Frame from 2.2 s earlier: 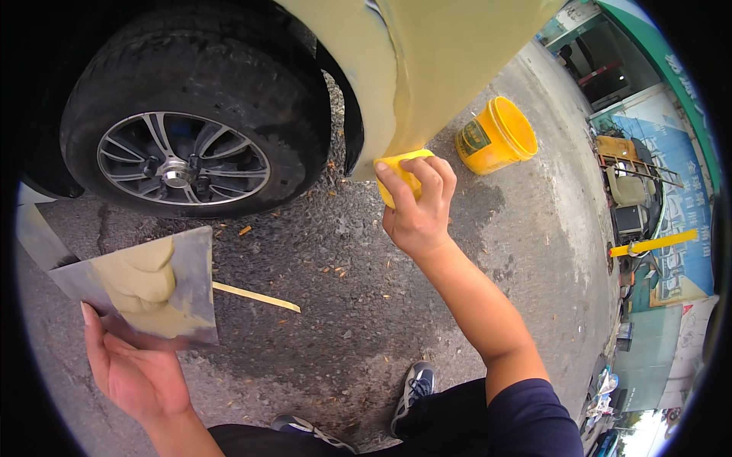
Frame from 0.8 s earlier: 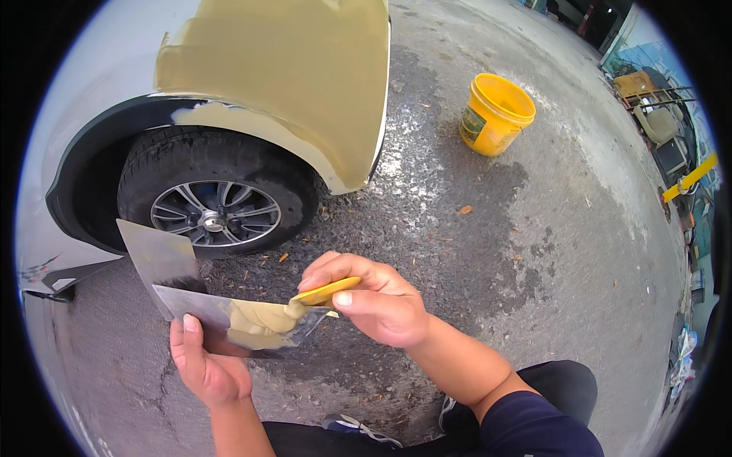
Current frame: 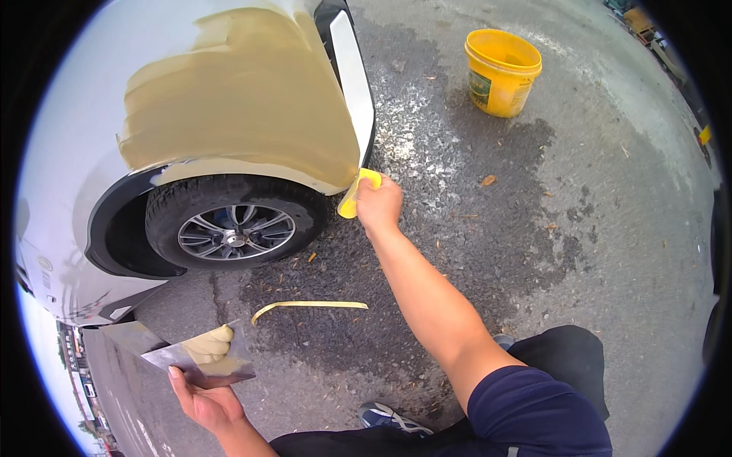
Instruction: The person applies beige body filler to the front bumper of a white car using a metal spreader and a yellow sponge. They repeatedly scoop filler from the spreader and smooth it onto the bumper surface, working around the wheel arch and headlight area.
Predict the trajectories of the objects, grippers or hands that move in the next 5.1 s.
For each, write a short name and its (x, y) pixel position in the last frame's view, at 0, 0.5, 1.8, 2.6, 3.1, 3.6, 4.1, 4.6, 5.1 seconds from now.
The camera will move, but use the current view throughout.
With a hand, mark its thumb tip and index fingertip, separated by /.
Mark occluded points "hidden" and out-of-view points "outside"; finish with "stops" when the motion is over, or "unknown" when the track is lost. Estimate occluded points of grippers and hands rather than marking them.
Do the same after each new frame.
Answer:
pair of metal scrapers with filler: (206, 353) (210, 351) (215, 341) (218, 334) (219, 330) (222, 321) stops
left hand: (170, 374)/(176, 354) (173, 371)/(179, 352) (177, 361)/(183, 340) (181, 349)/(182, 327) (182, 345)/(185, 324) (185, 336)/(188, 315) stops
right hand: (365, 180)/(365, 177) (370, 183)/(368, 180) (363, 175)/(359, 172) (361, 168)/(356, 165) (365, 167)/(359, 165) (366, 170)/(359, 168) (363, 164)/(356, 162) (363, 167)/(356, 165) (366, 176)/(362, 172)

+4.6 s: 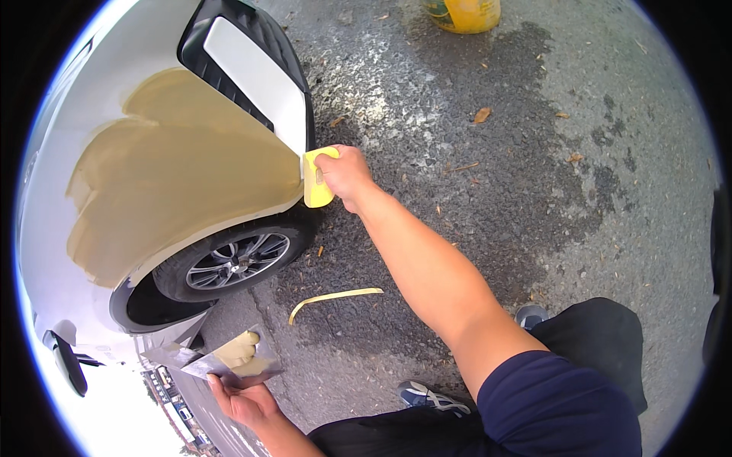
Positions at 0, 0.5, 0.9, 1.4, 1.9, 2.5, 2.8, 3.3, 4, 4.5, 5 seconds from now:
yellow plastic spreader: (319, 177) (313, 191) (338, 197) (328, 199) (325, 191) (312, 186) (315, 191) (319, 189) (314, 201) (309, 204) (209, 316)
pair of metal scrapers with filler: (234, 358) (235, 356) (234, 358) (234, 360) (233, 362) (234, 361) (234, 357) (237, 357) (238, 353) (199, 384) (174, 367)
left hand: (208, 380)/(208, 360) (208, 380)/(209, 358) (206, 381)/(207, 361) (207, 382)/(207, 362) (208, 383)/(207, 363) (209, 381)/(208, 362) (209, 379)/(207, 361) (209, 378)/(207, 360) (210, 372)/(210, 353) (177, 407)/(173, 393) (167, 391)/(164, 382)
right hand: (315, 162)/(311, 160) (319, 173)/(316, 168) (342, 182)/(341, 175) (330, 189)/(329, 181) (322, 190)/(323, 178) (315, 193)/(313, 180) (317, 196)/(314, 182) (320, 194)/(317, 182) (318, 201)/(314, 190) (317, 193)/(320, 174) (220, 323)/(200, 313)

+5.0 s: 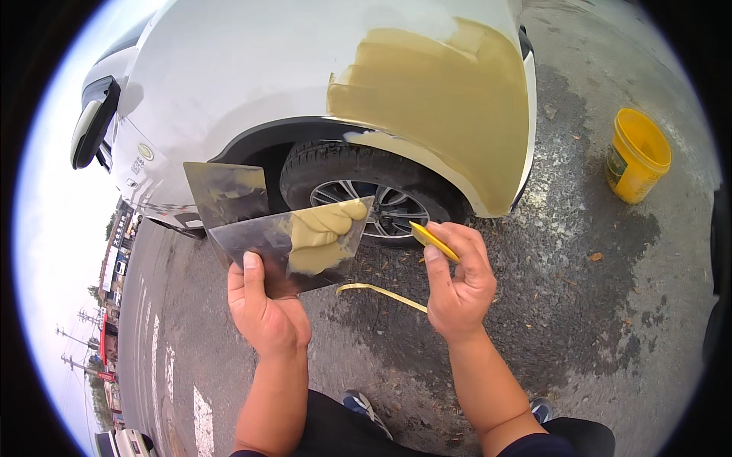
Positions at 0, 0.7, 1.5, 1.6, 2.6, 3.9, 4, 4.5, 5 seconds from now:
yellow plastic spreader: (433, 241) (323, 243) (281, 248) (285, 255) (427, 262) (500, 221) (495, 222) (493, 240) (501, 225)
pair of metal scrapers with filler: (292, 246) (272, 233) (261, 250) (258, 253) (277, 279) (225, 286) (223, 286) (221, 292) (231, 291)
left hand: (248, 261)/(253, 248) (248, 235)/(252, 228) (238, 237)/(242, 228) (231, 241)/(235, 231) (247, 284)/(250, 274) (211, 273)/(222, 267) (210, 275)/(221, 269) (206, 280)/(216, 276) (215, 279)/(224, 276)
right hand: (431, 255)/(433, 232) (322, 276)/(302, 254) (292, 258)/(284, 231) (292, 266)/(283, 245) (448, 248)/(440, 230) (496, 224)/(502, 215) (492, 224)/(499, 215) (494, 240)/(504, 236) (499, 228)/(505, 218)

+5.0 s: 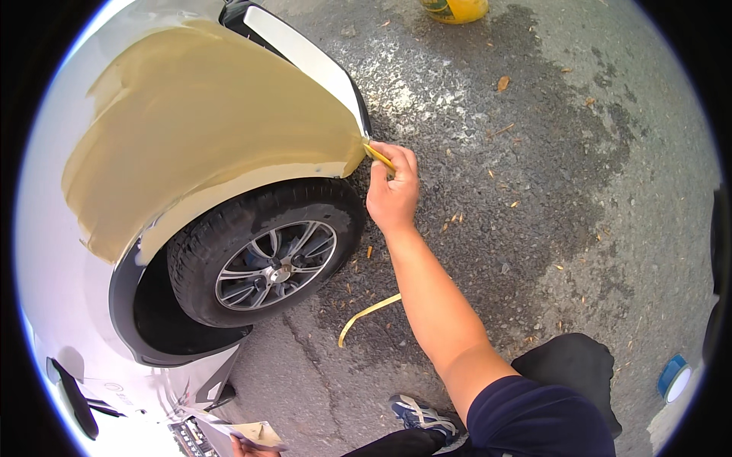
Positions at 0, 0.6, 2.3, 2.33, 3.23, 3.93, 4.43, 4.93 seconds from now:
yellow plastic spreader: (379, 157) (366, 162) (340, 189) (340, 193) (364, 180) (367, 184) (359, 179) (345, 176)
pair of metal scrapers with filler: (252, 434) (252, 435) (251, 428) (252, 429) (250, 430) (250, 428) (248, 432) (261, 418)
left hand: (231, 437)/(236, 427) (234, 443)/(238, 433) (228, 431)/(233, 419) (228, 431)/(233, 419) (227, 433)/(231, 422) (227, 431)/(231, 419) (227, 436)/(231, 424) (236, 421)/(240, 409)
right hand: (380, 162)/(375, 148) (368, 167)/(363, 153) (345, 192)/(344, 176) (346, 196)/(346, 179) (374, 170)/(371, 154) (376, 175)/(377, 160) (367, 169)/(368, 152) (353, 160)/(355, 147)

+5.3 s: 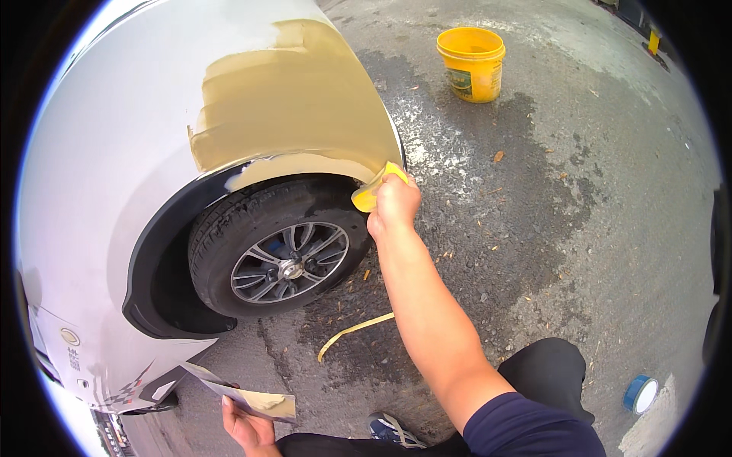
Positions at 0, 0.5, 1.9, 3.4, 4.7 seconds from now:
yellow plastic spreader: (376, 186) (356, 172) (256, 334) (389, 209) (355, 175)
pair of metal scrapers with filler: (252, 400) (256, 398) (236, 370) (249, 429) (257, 420)
left hand: (223, 398)/(227, 385) (225, 395)/(229, 383) (199, 374)/(197, 354) (229, 424)/(232, 414) (235, 413)/(240, 406)
right hand: (385, 177)/(387, 161) (364, 156)/(367, 142) (279, 331)/(250, 299) (400, 202)/(399, 193) (365, 160)/(369, 150)

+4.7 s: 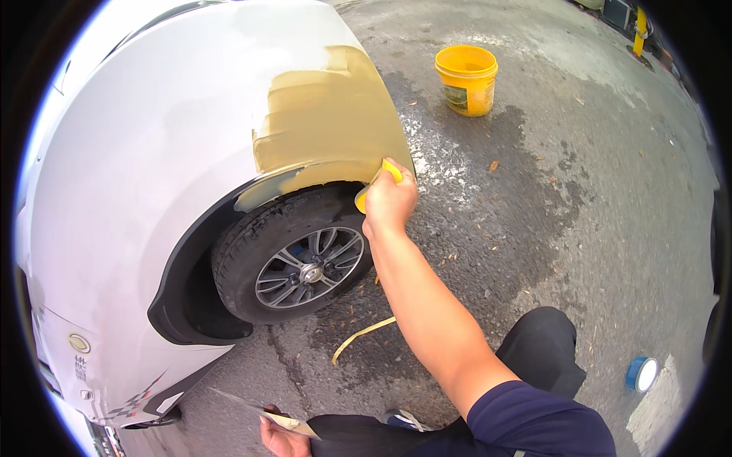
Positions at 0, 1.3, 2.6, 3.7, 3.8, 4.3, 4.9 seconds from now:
yellow plastic spreader: (377, 184) (384, 199) (262, 178) (407, 206) (405, 205) (386, 181) (251, 193)
right hand: (387, 170)/(388, 162) (391, 192)/(391, 175) (273, 202)/(268, 179) (419, 198)/(417, 189) (415, 197)/(414, 187) (391, 176)/(395, 164) (252, 209)/(253, 181)

